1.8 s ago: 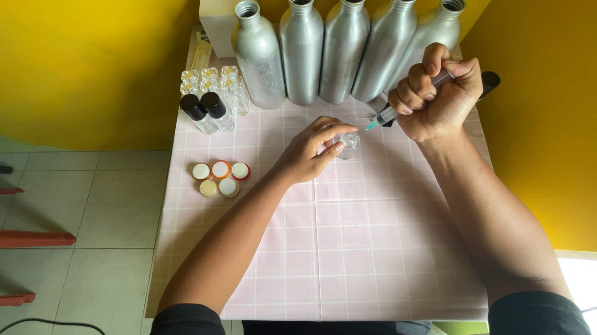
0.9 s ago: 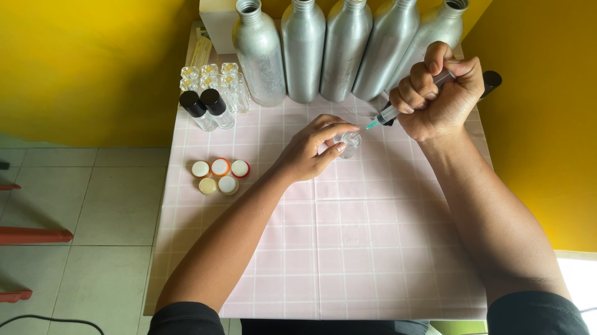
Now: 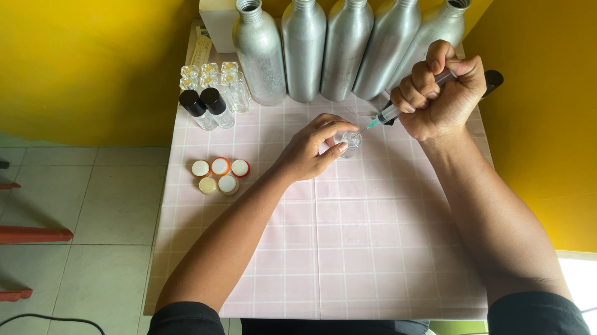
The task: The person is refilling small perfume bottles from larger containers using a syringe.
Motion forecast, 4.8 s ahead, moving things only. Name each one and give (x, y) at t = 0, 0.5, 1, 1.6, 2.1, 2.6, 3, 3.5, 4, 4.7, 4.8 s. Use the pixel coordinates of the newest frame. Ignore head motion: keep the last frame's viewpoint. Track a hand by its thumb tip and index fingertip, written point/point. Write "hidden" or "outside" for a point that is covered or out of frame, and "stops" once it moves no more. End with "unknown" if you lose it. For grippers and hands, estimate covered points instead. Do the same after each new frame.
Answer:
clear syringe with green needle hub: (417, 97) (417, 97) (416, 97) (449, 71) (347, 166) (335, 163) (190, 106) outside outside outside outside
left hand: (344, 148)/(354, 131) (342, 147)/(356, 130) (344, 149)/(353, 131) (340, 141)/(341, 117) (344, 189)/(352, 122) (329, 172)/(354, 153) (174, 118)/(192, 91) outside unknown
right hand: (454, 60)/(443, 72) (453, 60)/(442, 73) (451, 62)/(443, 73) (510, 51)/(485, 41) (338, 172)/(346, 140) (335, 172)/(366, 144) (288, 197)/(277, 180) (347, 131)/(345, 140) (362, 112)/(350, 124) (358, 117)/(348, 127) (358, 117)/(348, 127)

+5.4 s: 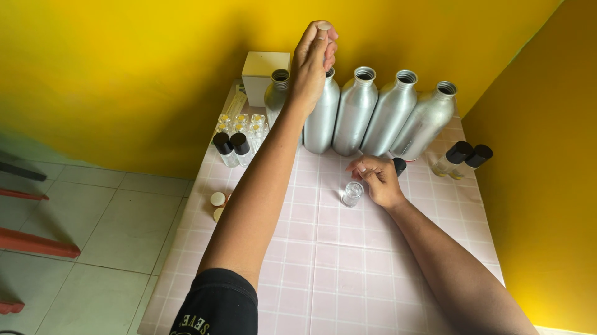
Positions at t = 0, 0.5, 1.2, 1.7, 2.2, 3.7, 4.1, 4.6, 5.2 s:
clear syringe with green needle hub: (323, 45) (324, 43) (325, 41) (324, 41) (324, 40) (321, 33) (322, 27) stops
left hand: (326, 30)/(338, 41) (324, 30)/(341, 34) (323, 29)/(342, 24) (324, 29)/(340, 17) (324, 28)/(337, 15) (323, 11)/(340, 19) (322, 10)/(341, 16) (323, 11)/(344, 10) (322, 11)/(341, 7)

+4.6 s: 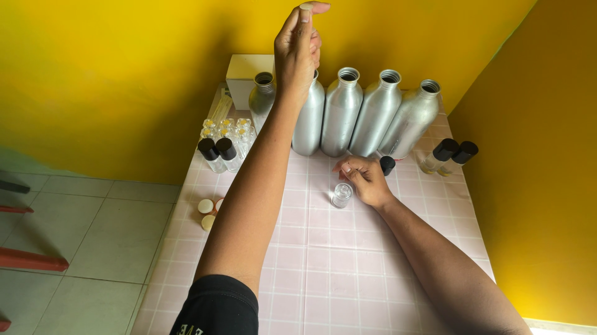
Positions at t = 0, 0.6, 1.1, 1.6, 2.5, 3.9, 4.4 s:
left hand: (306, 13)/(327, 12) (305, 14)/(325, 9) (304, 11)/(324, 10) (302, 7)/(320, 10) (306, 11)/(326, 13) outside/(319, 2) outside/(326, 3)

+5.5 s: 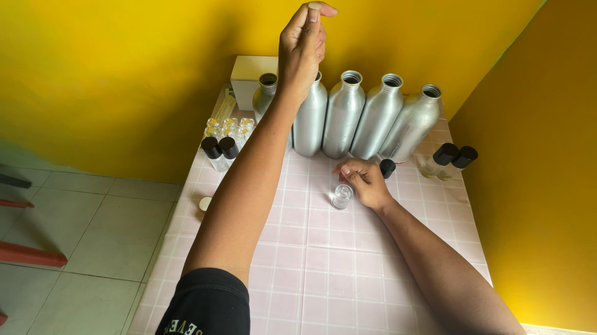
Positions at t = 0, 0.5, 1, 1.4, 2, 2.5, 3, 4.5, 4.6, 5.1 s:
clear syringe with green needle hub: (314, 28) (314, 26) (308, 39) (306, 30) (295, 99) (316, 126) (313, 129) (309, 132) stops
small clear glass perfume bottle: (341, 196) (341, 196) (341, 196) (341, 196) (344, 192) (339, 178) stops
left hand: (315, 12)/(334, 17) (316, 11)/(336, 13) outside/(321, 21) outside/(321, 12) (264, 57)/(309, 47) (294, 97)/(329, 81) (290, 97)/(327, 83) (282, 96)/(308, 76) stops
right hand: (344, 169)/(337, 176) (344, 168)/(337, 177) (345, 168)/(337, 176) (352, 171)/(335, 173) (339, 208)/(335, 189) (330, 196)/(338, 167) (333, 196)/(339, 167) (352, 196)/(336, 174) stops

